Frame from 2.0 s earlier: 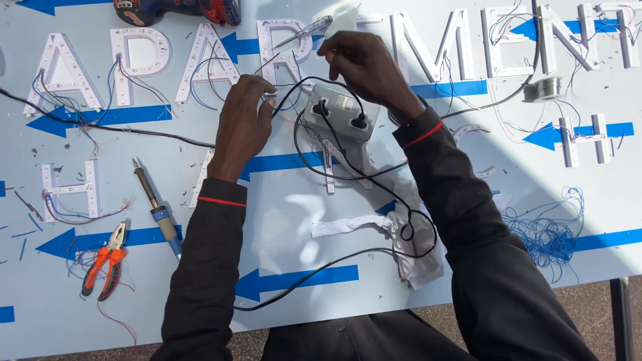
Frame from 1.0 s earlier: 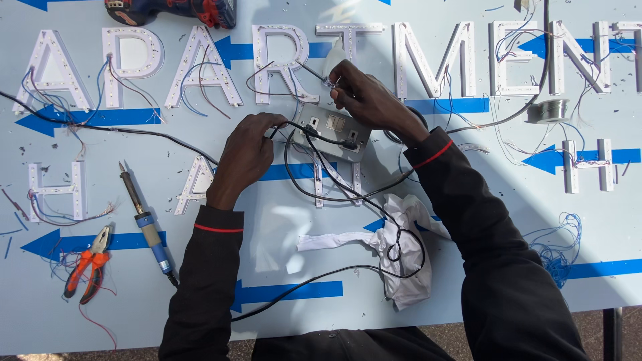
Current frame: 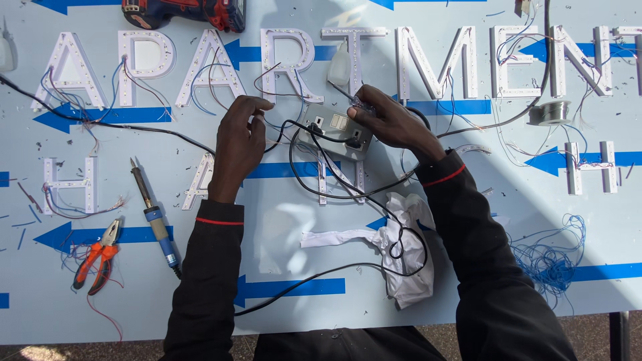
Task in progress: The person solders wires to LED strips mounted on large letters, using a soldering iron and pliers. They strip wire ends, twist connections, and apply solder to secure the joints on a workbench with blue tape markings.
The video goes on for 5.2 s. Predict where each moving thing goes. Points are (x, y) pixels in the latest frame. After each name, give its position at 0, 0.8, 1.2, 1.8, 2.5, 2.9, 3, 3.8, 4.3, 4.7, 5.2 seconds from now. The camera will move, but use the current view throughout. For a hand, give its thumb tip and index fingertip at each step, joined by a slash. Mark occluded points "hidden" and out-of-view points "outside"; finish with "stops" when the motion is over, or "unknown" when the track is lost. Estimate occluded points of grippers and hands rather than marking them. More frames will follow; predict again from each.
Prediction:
grey double socket box: (334, 131) (342, 143) (344, 171) (290, 239) stops
clear-handled tester screwdriver: (353, 99) (375, 144) (388, 172) (326, 215) (349, 222) (352, 236) stops
small translucent glue bottle: (340, 65) (340, 65) (340, 65) (340, 65) (340, 65) (340, 65) (335, 76) (342, 8) stops
left hand: (258, 119)/(275, 106) (313, 144)/(318, 113) (300, 177)/(307, 148) (246, 267)/(251, 232) (256, 227)/(267, 212) (285, 203)/(291, 187) (286, 211)/(291, 194) (260, 215)/(263, 201) (215, 155)/(215, 146) (208, 73)/(207, 67) (217, 81)/(210, 79)
right hand: (348, 115)/(354, 111) (347, 183)/(372, 128) (358, 208)/(372, 149) (329, 247)/(320, 206) (356, 229)/(346, 218) (337, 104)/(344, 83) (323, 70)/(341, 39) (333, 20)/outside (314, 78)/(308, 56) (256, 122)/(241, 112) (292, 101)/(278, 70)

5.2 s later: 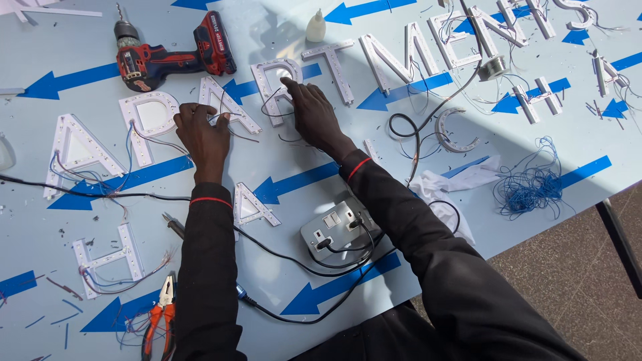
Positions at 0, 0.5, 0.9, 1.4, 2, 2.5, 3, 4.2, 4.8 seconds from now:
left hand: (221, 113)/(215, 113) (237, 156)/(224, 139) (259, 242)/(257, 219) (264, 231)/(257, 208) (255, 312)/(262, 291) outside outside/(127, 358) outside outside/(100, 353)
right hand: (297, 108)/(281, 85) (347, 94)/(340, 73) (349, 100)/(342, 83) (359, 108)/(357, 87) (238, 313)/(224, 304) (195, 341)/(189, 337) (190, 339)/(182, 342) (193, 330)/(191, 326) (169, 343)/(170, 331)

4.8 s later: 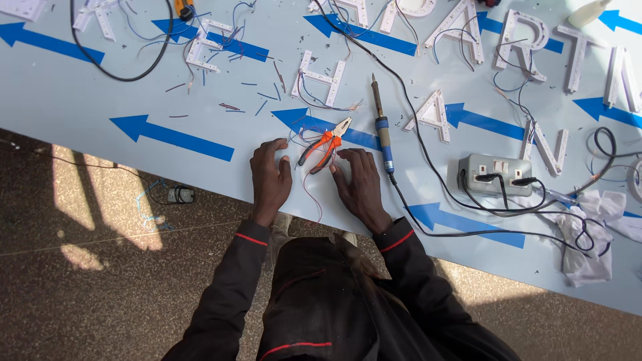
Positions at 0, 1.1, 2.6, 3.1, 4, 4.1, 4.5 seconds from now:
thin red wire: (308, 191) (326, 121) (271, 133) (288, 145) (300, 132) (301, 118) (291, 117)
thin blue wire: (304, 136) (333, 119) (273, 133) (286, 146) (290, 129) (273, 128) (282, 131)
left hand: (283, 161)/(286, 140) (246, 95)/(254, 61) (271, 130)/(276, 126) (285, 143)/(286, 144) (287, 116)/(292, 111) (276, 103)/(279, 99) (283, 116)/(288, 113)
right hand: (333, 167)/(338, 160) (350, 117)/(344, 119) (283, 133)/(279, 134) (293, 144)/(291, 147) (319, 158)/(314, 169) (333, 153)/(330, 164) (294, 120)/(291, 111)

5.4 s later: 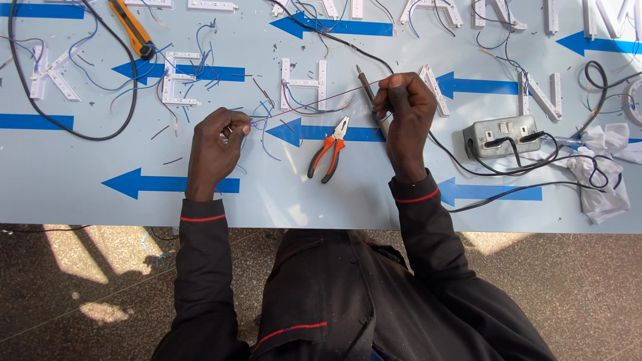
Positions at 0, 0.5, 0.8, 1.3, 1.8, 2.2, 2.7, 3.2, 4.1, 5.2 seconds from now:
thin red wire: (316, 101) (357, 61) (278, 82) (281, 70) (281, 70) (281, 70) (281, 70) (281, 70) (281, 70) (274, 74)
thin blue wire: (261, 122) (218, 114) (245, 109) (275, 108) (282, 89) (291, 79) (266, 55) (241, 30) stops
left hand: (244, 126)/(250, 117) (204, 112)/(202, 103) (231, 106)/(228, 97) (262, 109)/(262, 99) (266, 104)/(269, 101) (232, 105)/(237, 102) (159, 112)/(162, 110) (203, 112)/(212, 111) (149, 102)/(153, 86) (254, 65)/(259, 58)
right hand: (397, 74)/(381, 85) (459, 17)/(441, 8) (292, 82)/(290, 58) (271, 103)/(262, 96) (311, 68)/(307, 69) (359, 47)/(361, 33) unknown

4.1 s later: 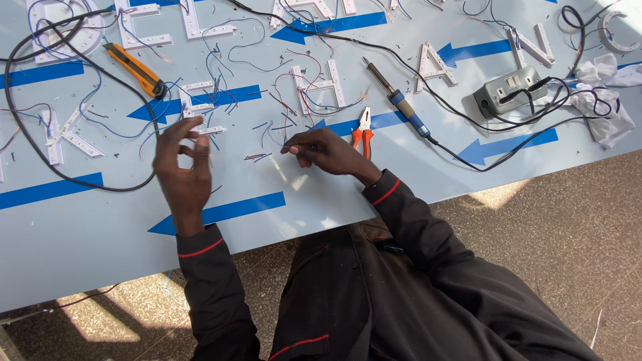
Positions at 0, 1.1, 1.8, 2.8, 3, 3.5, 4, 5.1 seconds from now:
thin red wire: (296, 80) (292, 84) (308, 65) (297, 96) (309, 95) (340, 105) (351, 152) (287, 133)
thin blue wire: (246, 48) (246, 48) (242, 23) (256, 10) (265, 13) (328, 21) (349, 56) (304, 149)
left hand: (200, 135)/(199, 119) (274, 79)/(276, 72) (277, 56)/(274, 45) (299, 51)/(300, 47) (315, 52)/(313, 47) (387, 101)/(391, 97) (406, 160)/(404, 142) (422, 124)/(420, 118)
right hand: (292, 146)/(285, 155) (343, 118)/(334, 124) (342, 84)/(331, 85) (306, 51)/(300, 49) (322, 54)/(315, 51) (403, 102)/(398, 97) (414, 151)/(412, 153) (426, 120)/(424, 120)

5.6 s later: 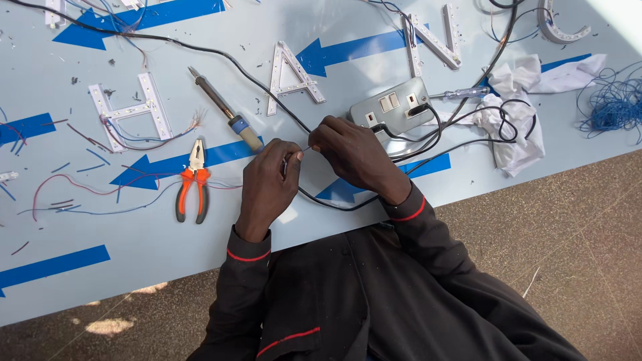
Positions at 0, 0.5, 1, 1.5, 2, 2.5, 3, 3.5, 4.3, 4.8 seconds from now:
thin red wire: (130, 185) (162, 166) (149, 173) (136, 176) (154, 161) (169, 140) (171, 134) (175, 131) (127, 163) hidden
thin blue wire: (150, 201) (179, 181) (168, 188) (150, 199) (160, 190) (168, 180) (164, 182) (168, 179) (133, 208) hidden
left hand: (298, 154)/(301, 152) (308, 146)/(310, 142) (285, 147)/(286, 141) (260, 139)/(266, 138) (283, 140)/(285, 133) (289, 92)/(290, 90) (288, 94)/(288, 96) (288, 99)/(287, 95) (101, 178)/(101, 176) unknown
right hand: (320, 145)/(312, 144) (322, 149)/(315, 145) (319, 133)/(309, 133) (308, 132)/(304, 102) (307, 127)/(295, 126) (321, 69)/(321, 77) (331, 58)/(331, 43) (301, 93)/(292, 89) (231, 165)/(216, 155) (456, 119)/(438, 113)

